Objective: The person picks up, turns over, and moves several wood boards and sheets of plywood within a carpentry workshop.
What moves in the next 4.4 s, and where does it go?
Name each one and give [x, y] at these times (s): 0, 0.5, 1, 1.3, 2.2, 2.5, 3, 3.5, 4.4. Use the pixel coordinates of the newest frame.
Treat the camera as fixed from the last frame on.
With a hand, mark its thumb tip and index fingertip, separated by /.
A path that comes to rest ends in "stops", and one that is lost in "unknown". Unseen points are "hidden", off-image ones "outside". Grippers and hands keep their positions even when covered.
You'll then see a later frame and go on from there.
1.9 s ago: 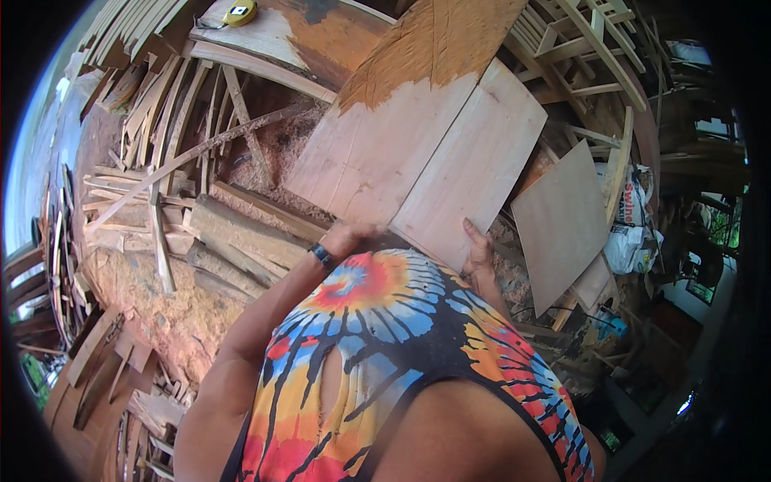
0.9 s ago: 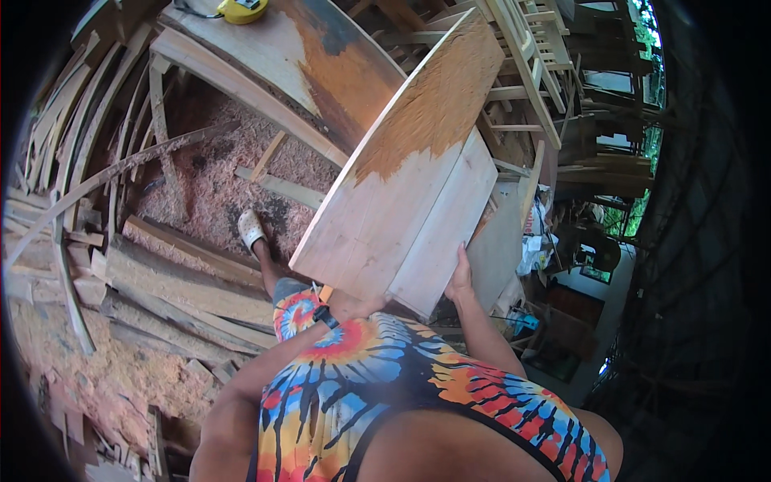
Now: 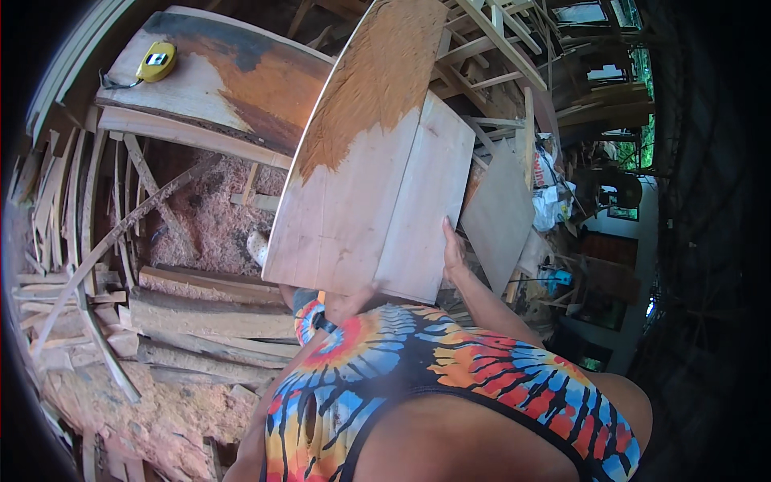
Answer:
long half-brown, half-pale plank: [359, 139] [329, 126] [303, 118] [298, 114] [396, 31] [396, 31] [403, 33] [411, 30] [395, 34]
short pale wooden board: [426, 199] [407, 200] [392, 194] [391, 192] hidden hidden hidden hidden hidden
square plywood sheet: [498, 217] [498, 217] [484, 213] [497, 206] [389, 195] [390, 197] [391, 197] [347, 162] [347, 177]
left hand: [375, 283]/[368, 262] [343, 278]/[343, 281] [316, 268]/[318, 260] [312, 270]/[306, 255] [330, 276]/[333, 257] [326, 278]/[332, 256] [322, 278]/[324, 257] [314, 280]/[317, 259] [327, 287]/[315, 267]
right hand: [447, 220]/[434, 224] [505, 236]/[508, 238] [506, 254]/[492, 254] [522, 245]/[505, 241] [435, 234]/[433, 241] [427, 244]/[432, 250] [434, 237]/[438, 243] [450, 127]/[452, 111] [452, 137]/[449, 117]

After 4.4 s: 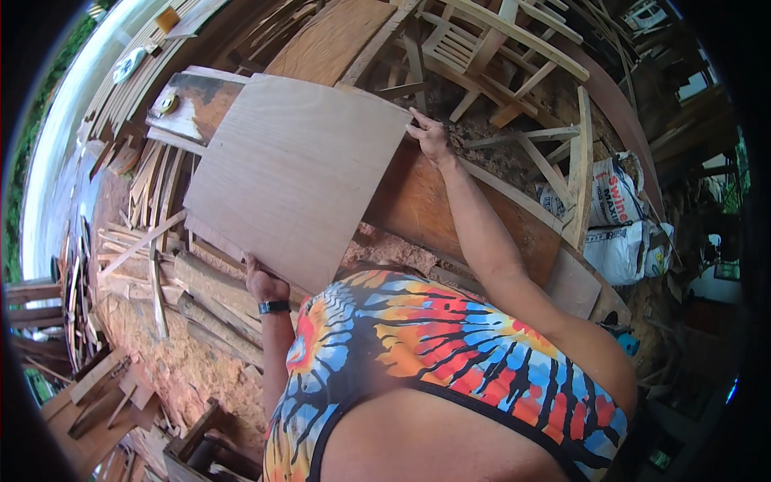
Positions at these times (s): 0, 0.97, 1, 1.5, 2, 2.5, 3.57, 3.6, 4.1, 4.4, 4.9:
square plywood sheet: [295, 171] [297, 170] [298, 169] [297, 167] [313, 153] [301, 161] [299, 171] [299, 171] [298, 175] stops
left hand: [248, 254]/[252, 239] [241, 250]/[247, 244] [241, 250]/[247, 244] [236, 270]/[241, 258] [235, 281]/[250, 264] [288, 244]/[289, 239] [285, 255]/[286, 250] [285, 255]/[286, 250] [284, 257]/[285, 252] [276, 253]/[279, 247] [269, 254]/[277, 250]

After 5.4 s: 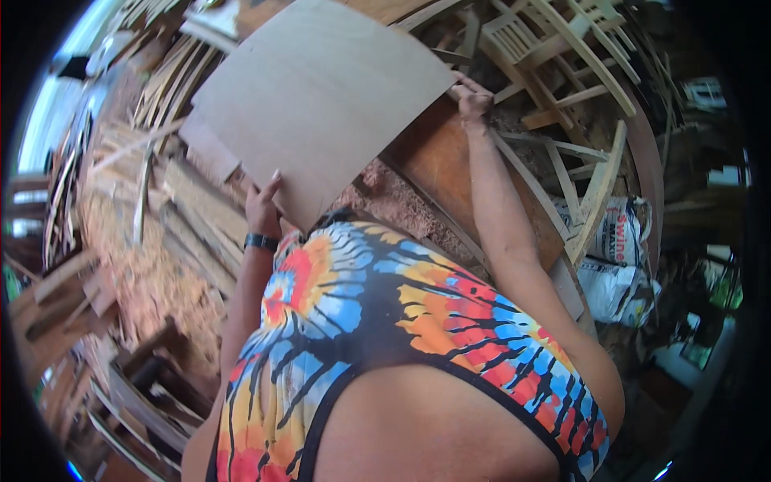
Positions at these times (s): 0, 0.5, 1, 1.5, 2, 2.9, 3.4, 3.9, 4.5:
left hand: [278, 179]/[272, 176] [318, 220]/[275, 198] stops

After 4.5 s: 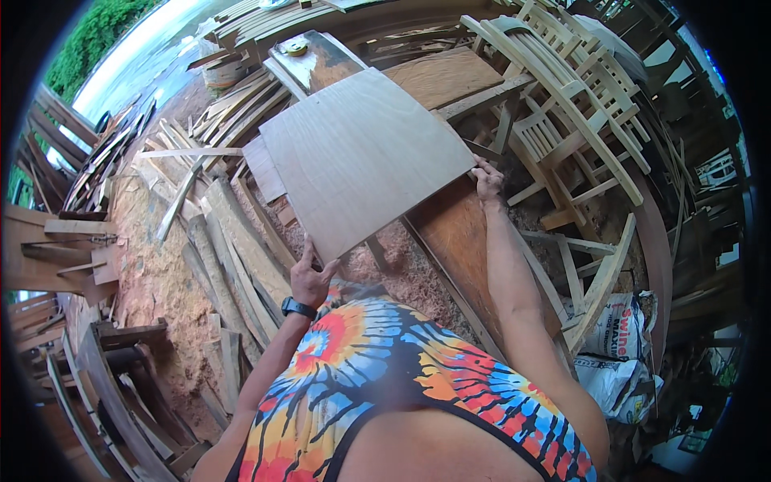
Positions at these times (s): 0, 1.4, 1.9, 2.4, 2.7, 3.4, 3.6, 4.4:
left hand: [336, 263]/[307, 234] [336, 264]/[307, 237] [320, 249]/[305, 233] [306, 259]/[298, 255] [304, 307]/[298, 306] [311, 308]/[319, 314] [312, 303]/[327, 309] [310, 304]/[331, 308]

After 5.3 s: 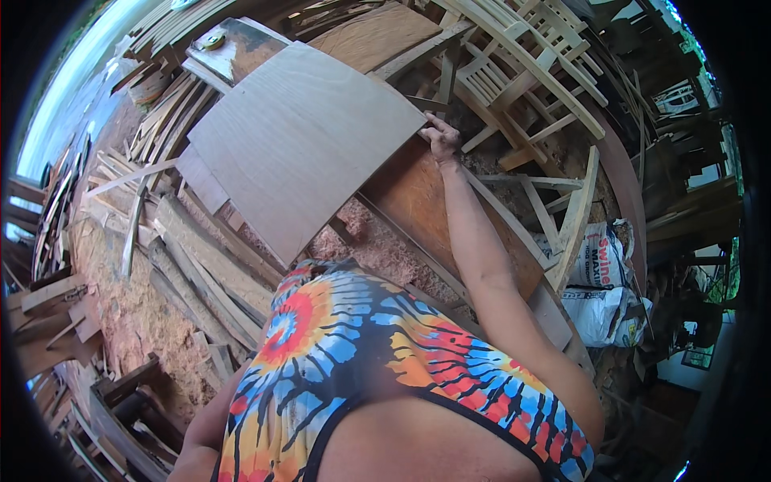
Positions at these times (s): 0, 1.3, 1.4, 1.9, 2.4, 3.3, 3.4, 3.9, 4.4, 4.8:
long half-brown, half-pale plank: [371, 39] [371, 39] [371, 39] [371, 39] [371, 39] [299, 85] [302, 84] [309, 85] [298, 98] [296, 99]
square plywood sheet: [301, 142] [304, 139] [297, 139] [291, 139] [293, 139] [470, 235] [470, 237] [475, 237] [470, 222] [470, 222]
left hand: [287, 323]/[292, 323] [257, 225]/[267, 224] [249, 233]/[261, 233] [181, 233]/[192, 235] [174, 157]/[180, 161] [280, 118]/[281, 125] [283, 120]/[284, 126] [269, 121]/[272, 127] [209, 164]/[216, 168] [209, 151]/[209, 159]
right hand: [422, 129]/[422, 115] [414, 124]/[423, 117] [412, 124]/[424, 116] [324, 243]/[315, 243] [325, 220]/[326, 214] [460, 313]/[455, 307] [460, 317]/[454, 312] [474, 316]/[487, 333] [241, 192]/[255, 201] [243, 183]/[259, 194]

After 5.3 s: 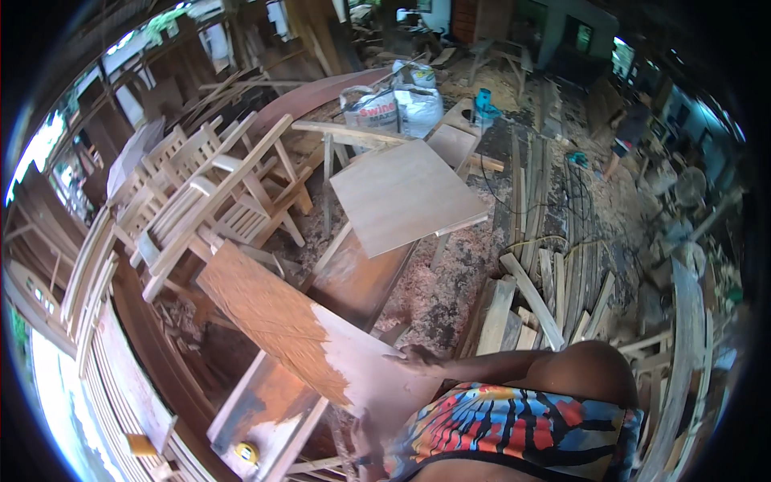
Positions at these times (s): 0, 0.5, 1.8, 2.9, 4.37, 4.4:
long half-brown, half-pale plank: [313, 341] [314, 342] outside outside outside outside
left hand: [373, 419]/[367, 410] [362, 400]/[380, 399] outside outside [180, 420]/[195, 415] [180, 419]/[195, 414]
right hand: [387, 362]/[406, 365] [398, 348]/[419, 355] [203, 474]/[218, 473] [234, 473]/[231, 468] [254, 434]/[256, 419] [255, 433]/[257, 419]

